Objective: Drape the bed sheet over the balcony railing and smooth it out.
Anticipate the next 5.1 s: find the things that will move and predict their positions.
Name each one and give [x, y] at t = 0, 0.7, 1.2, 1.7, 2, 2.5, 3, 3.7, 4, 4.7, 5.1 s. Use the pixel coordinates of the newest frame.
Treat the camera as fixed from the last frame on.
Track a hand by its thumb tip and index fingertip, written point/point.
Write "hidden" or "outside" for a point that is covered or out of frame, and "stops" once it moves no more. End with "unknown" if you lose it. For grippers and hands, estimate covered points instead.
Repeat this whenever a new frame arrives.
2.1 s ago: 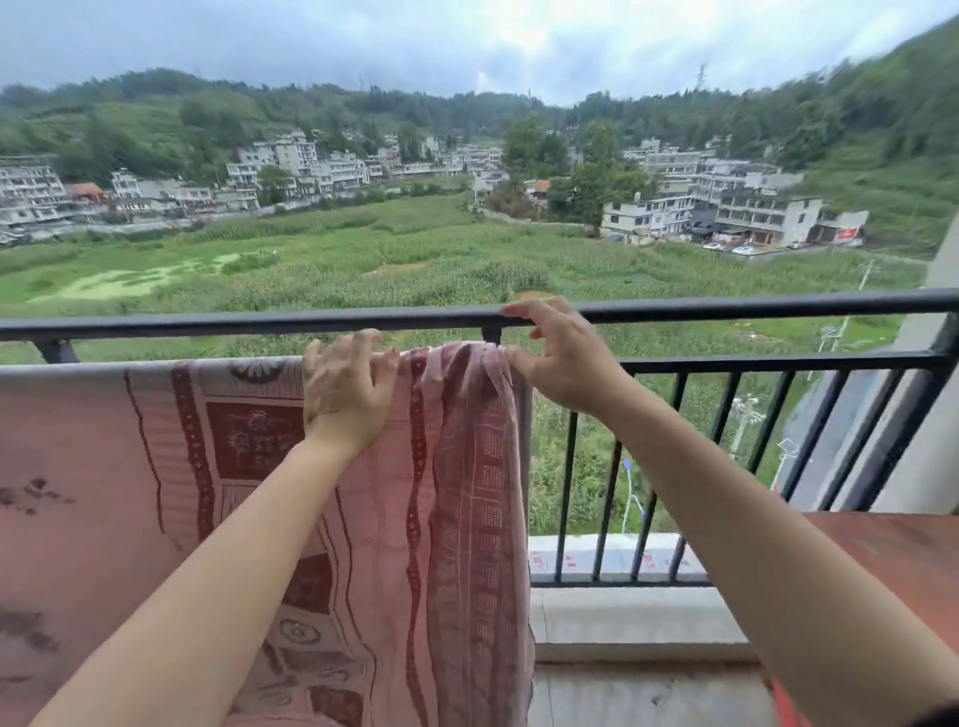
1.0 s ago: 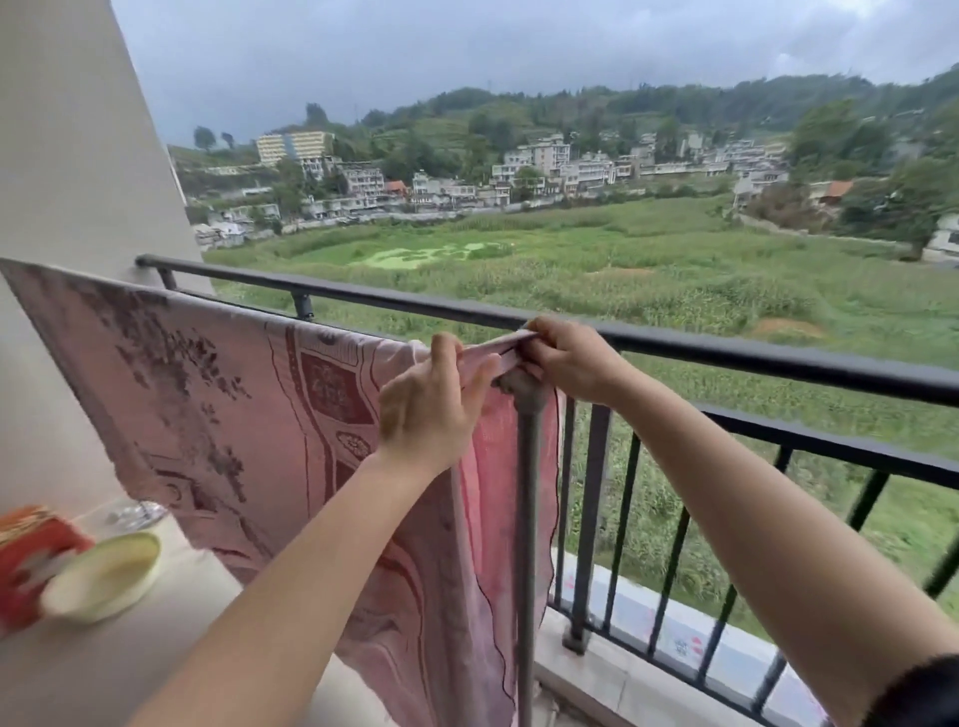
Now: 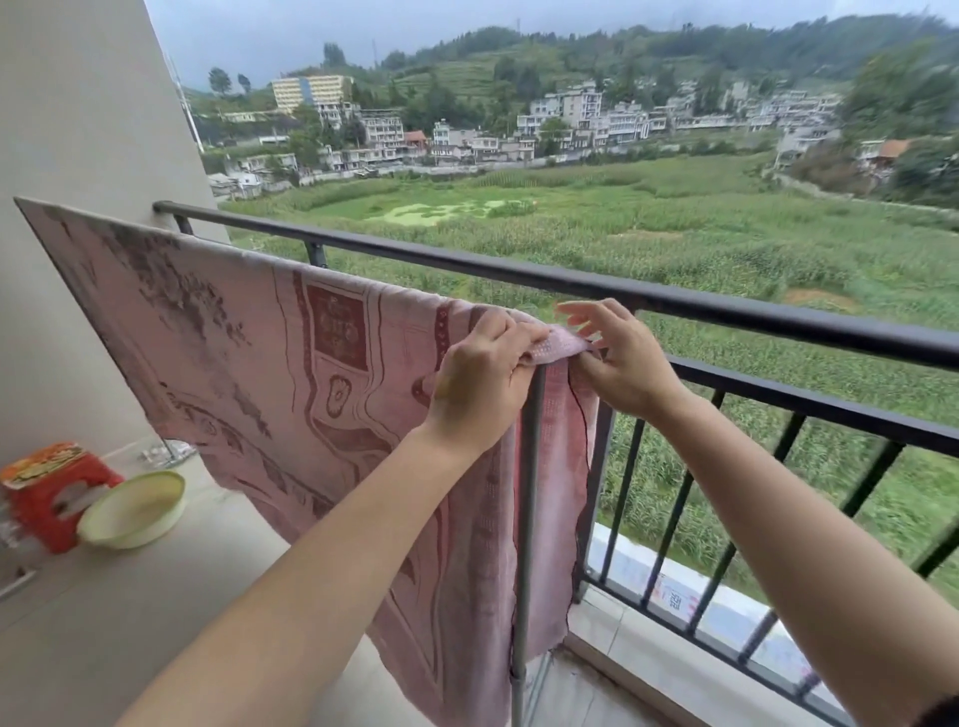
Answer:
pink patterned bed sheet: [322, 412] [327, 415] [334, 425] [342, 425] [338, 430] [345, 426] [284, 411] [235, 371] [201, 339] [147, 306] [120, 294]
left hand: [518, 352]/[534, 331] [500, 365]/[496, 371] [520, 388]/[528, 355] [543, 375]/[534, 365] [573, 378]/[581, 377] [449, 306]/[452, 293] [361, 302]/[367, 271] [259, 265]/[273, 244] [206, 240]/[225, 235] [129, 225]/[150, 227] [98, 221]/[118, 215]
right hand: [570, 348]/[558, 308] [588, 353]/[593, 339] [602, 354]/[610, 335] [645, 337]/[636, 321] [624, 374]/[617, 371] [597, 306]/[576, 296] [464, 342]/[485, 313] [309, 262]/[349, 255] [232, 243]/[273, 258] [151, 228]/[185, 238] [115, 225]/[142, 232]

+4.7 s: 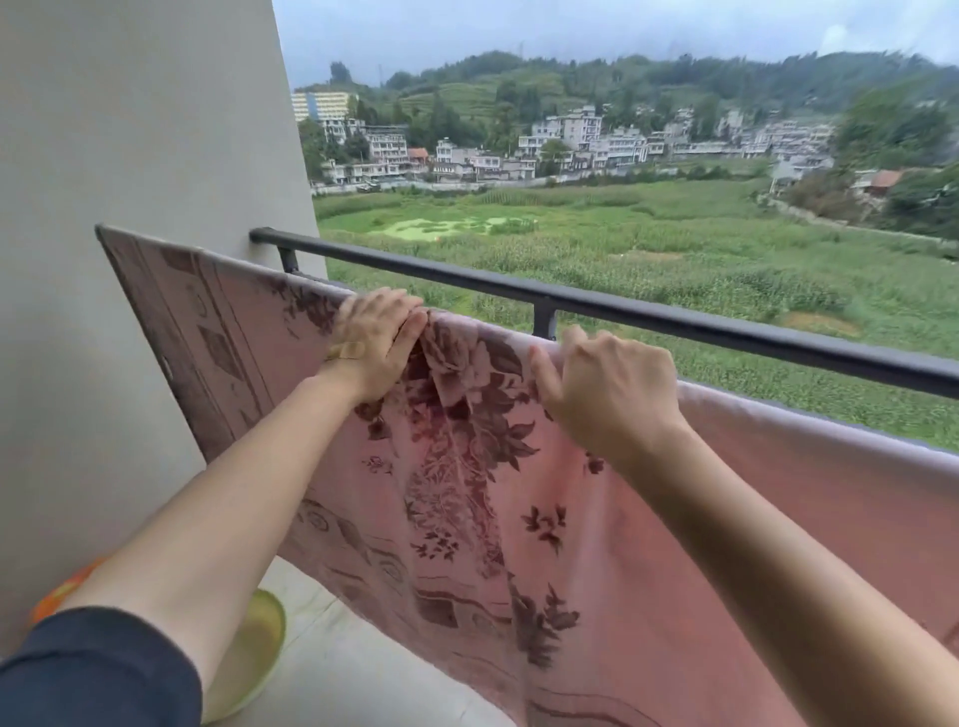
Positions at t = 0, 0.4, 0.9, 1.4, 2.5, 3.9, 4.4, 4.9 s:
pink patterned bed sheet: [472, 495] [361, 436] [299, 379] [246, 344] [180, 310] [181, 323] [153, 340] [186, 373]
left hand: [420, 314]/[418, 306] [307, 290]/[323, 273] [228, 255]/[245, 256] [163, 236]/[180, 240] [100, 221]/[113, 240] [90, 241]/[111, 260] [140, 233]/[158, 226] [178, 250]/[197, 242]
right hand: [536, 343]/[574, 355] [371, 307]/[408, 317] [246, 271]/[285, 276] [192, 256]/[211, 255] [115, 215]/[146, 236] [108, 230]/[137, 231] [161, 241]/[194, 246] [233, 275]/[264, 249]

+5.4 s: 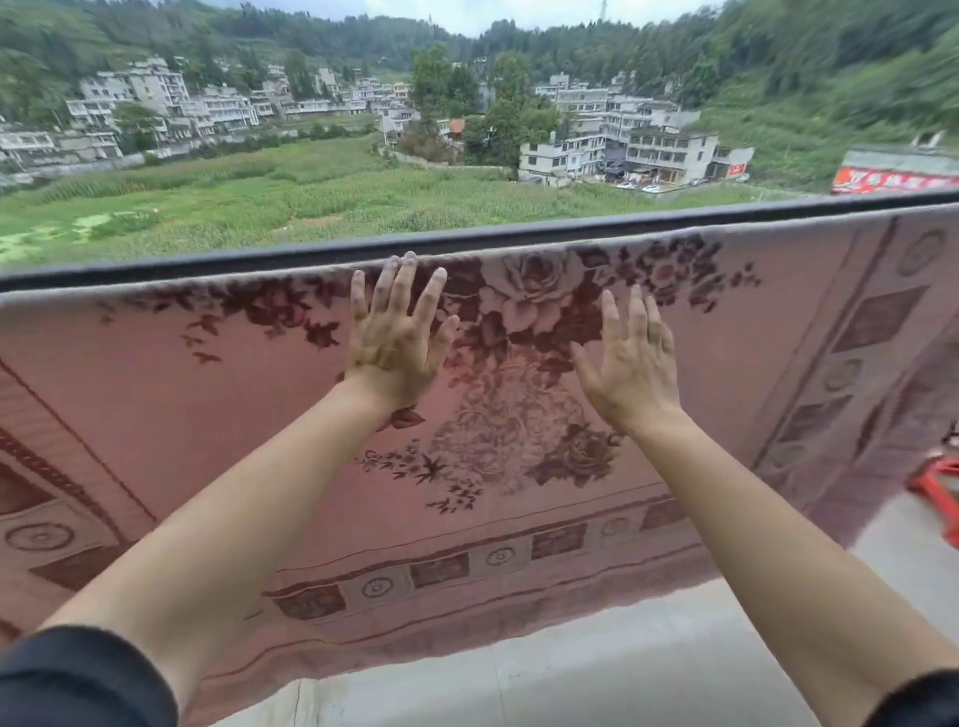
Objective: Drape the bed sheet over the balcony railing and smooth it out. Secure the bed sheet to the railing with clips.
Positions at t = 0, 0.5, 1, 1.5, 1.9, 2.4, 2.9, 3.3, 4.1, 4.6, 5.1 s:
pink patterned bed sheet: [502, 435] [502, 435] [502, 435] [502, 435] [502, 435] [502, 435] [502, 435] [502, 435] [502, 435] [502, 435] outside
left hand: [450, 320]/[436, 278] [844, 321]/[841, 279] outside outside outside outside outside outside outside outside outside
right hand: [578, 344]/[615, 294] [924, 390]/outside outside outside outside outside outside outside outside outside outside

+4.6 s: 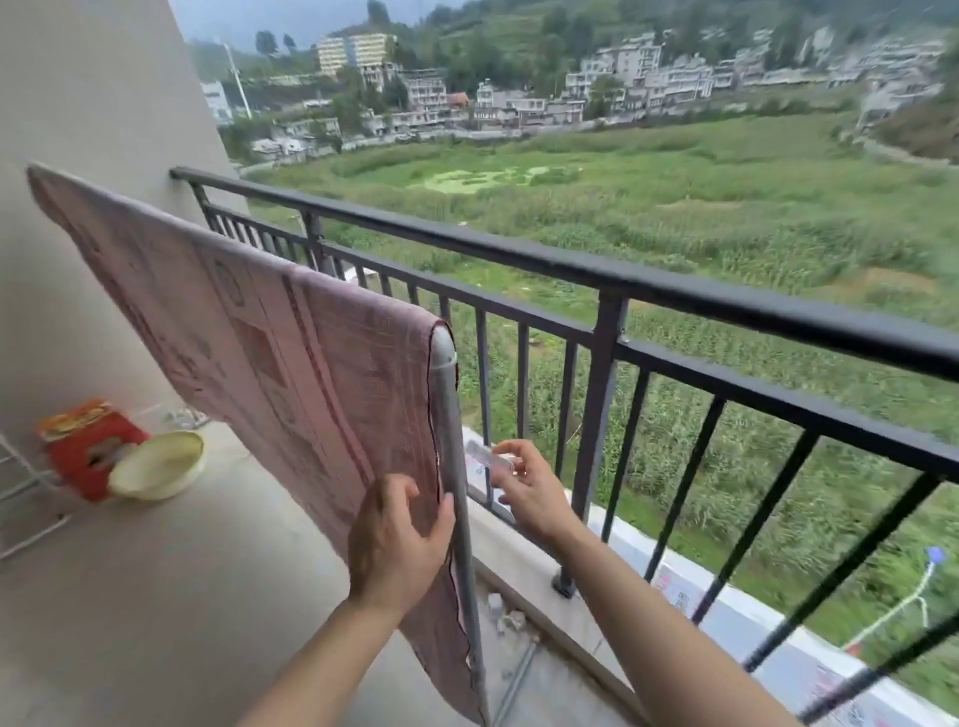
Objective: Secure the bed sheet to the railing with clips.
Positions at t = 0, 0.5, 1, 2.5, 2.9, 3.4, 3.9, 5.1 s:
pink patterned bed sheet: [292, 382] [299, 387] [324, 404] [321, 399] [321, 397] [307, 388] [371, 514] [371, 514]
white plastic clip: [489, 457] hidden hidden [524, 460] [494, 454] [492, 450] [492, 450] hidden
left hand: [447, 499]/[413, 497] [423, 496]/[419, 512] [462, 506]/[455, 526] [475, 485]/[473, 498] [480, 492]/[483, 498] [491, 532]/[481, 528] [683, 703]/[662, 636] outside
right hand: [492, 466]/[489, 460] [460, 471]/[444, 484] [494, 483]/[490, 492] [539, 474]/[554, 450] [503, 461]/[515, 444] [555, 456]/[551, 441] outside unknown

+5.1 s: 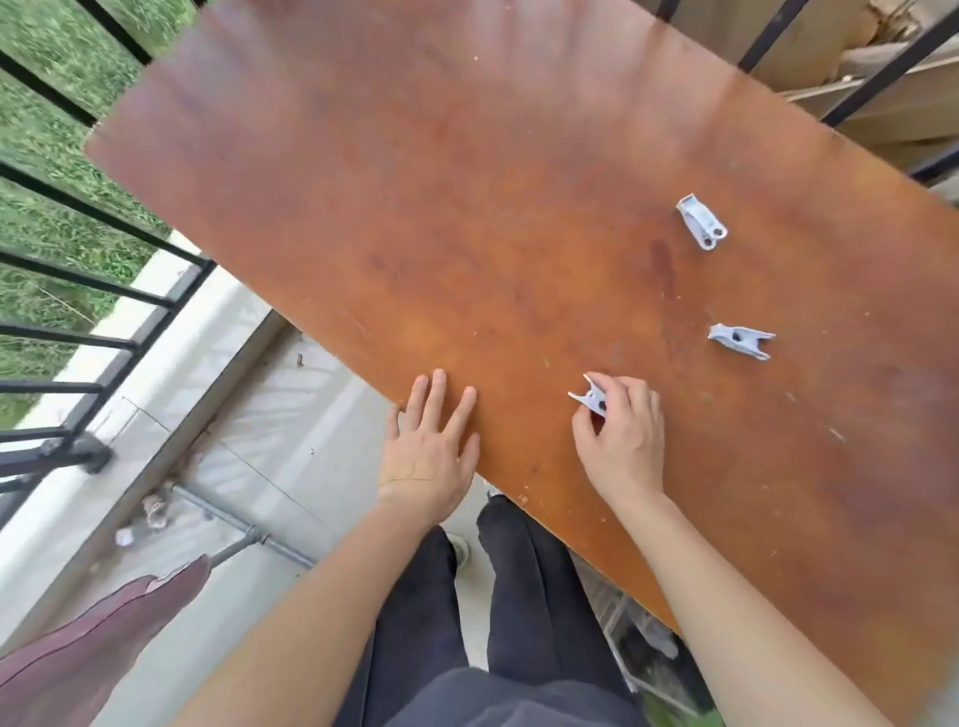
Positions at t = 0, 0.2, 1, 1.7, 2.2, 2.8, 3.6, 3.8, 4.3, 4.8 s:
pink patterned bed sheet: [82, 660] [82, 660] [82, 660] outside outside outside outside stops
white plastic clip: [592, 397] [528, 370] [84, 566] [27, 589] outside outside hidden hidden hidden hidden
left hand: [475, 432]/[468, 385] [438, 408]/[436, 388] outside outside outside outside outside outside [191, 350]/[132, 238] [537, 396]/[516, 335]
right hand: [588, 410]/[592, 379] [520, 382]/[529, 341] [91, 582]/[72, 565] [20, 600]/[37, 569] outside/[2, 608] outside outside outside [457, 358]/[523, 266] [718, 394]/[764, 327]

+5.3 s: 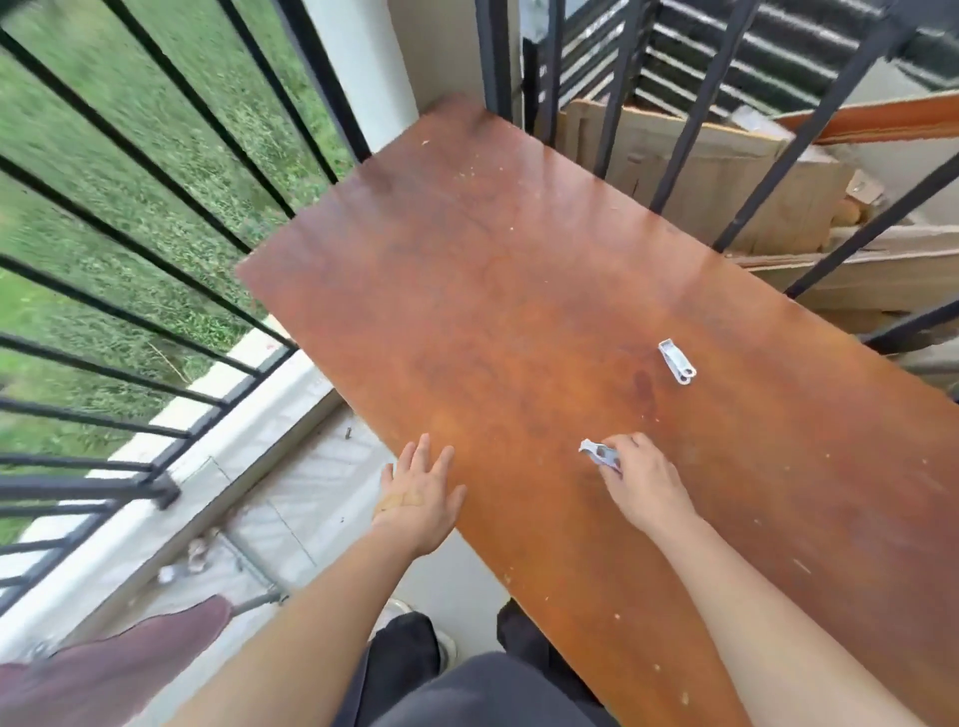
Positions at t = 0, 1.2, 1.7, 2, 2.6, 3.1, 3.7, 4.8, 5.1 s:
white plastic clip: [601, 454] outside hidden hidden hidden hidden hidden hidden hidden

